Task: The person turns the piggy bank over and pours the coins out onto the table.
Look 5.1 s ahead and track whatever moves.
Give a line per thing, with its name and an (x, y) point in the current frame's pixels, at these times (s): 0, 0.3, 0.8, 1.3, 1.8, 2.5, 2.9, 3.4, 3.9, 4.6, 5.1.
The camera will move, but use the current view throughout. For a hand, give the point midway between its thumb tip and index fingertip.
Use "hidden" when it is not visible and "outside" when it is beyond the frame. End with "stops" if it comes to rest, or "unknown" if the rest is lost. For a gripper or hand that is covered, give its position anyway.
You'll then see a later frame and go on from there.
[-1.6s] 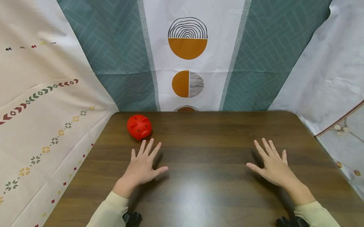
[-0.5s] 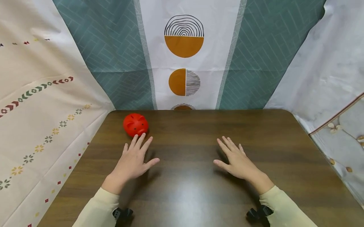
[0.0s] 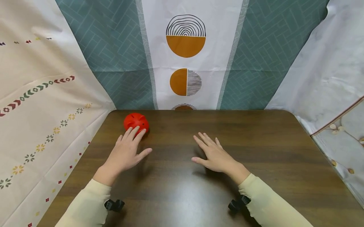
red piggy bank: (136, 125) (136, 125) (136, 125) (136, 125) (137, 124) (139, 125) (141, 126) (144, 127) (150, 129) (163, 134) (172, 138)
left hand: (146, 140) (135, 132) (127, 127) (127, 125) (133, 123) (135, 124) (137, 125) (141, 127) (147, 129) (160, 133) (170, 137)

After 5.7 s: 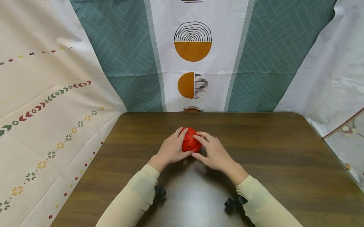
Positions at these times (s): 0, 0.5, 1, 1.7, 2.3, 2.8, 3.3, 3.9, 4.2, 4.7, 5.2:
red piggy bank: (191, 141) (200, 143) (210, 146) (212, 147) (210, 147) (210, 147) (211, 147) (210, 145) (210, 143) (210, 141) (208, 139)
left hand: (188, 141) (198, 143) (209, 146) (210, 145) (207, 144) (207, 147) (207, 147) (207, 145) (207, 143) (206, 139) (202, 135)
right hand: (191, 146) (201, 148) (212, 147) (213, 144) (212, 143) (211, 145) (210, 146) (211, 144) (212, 140) (213, 136) (211, 139)

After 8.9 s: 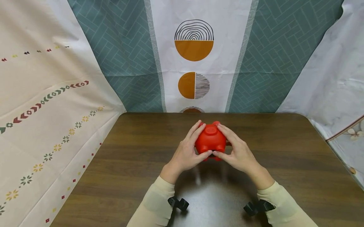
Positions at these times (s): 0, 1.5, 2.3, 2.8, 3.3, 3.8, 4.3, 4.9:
round black piggy bank plug: hidden (213, 151) (214, 149) (213, 148) (212, 144) stops
left hand: (207, 139) (211, 146) (212, 147) (210, 146) (208, 141) (207, 140) (207, 138) (210, 143)
right hand: (214, 141) (217, 138) stops

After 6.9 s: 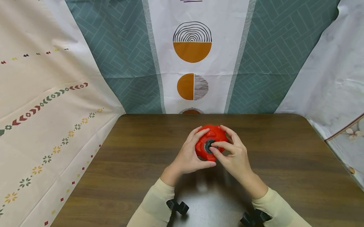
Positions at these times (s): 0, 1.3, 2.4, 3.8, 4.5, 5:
red piggy bank: (212, 143) (211, 145) (210, 146) (210, 149) stops

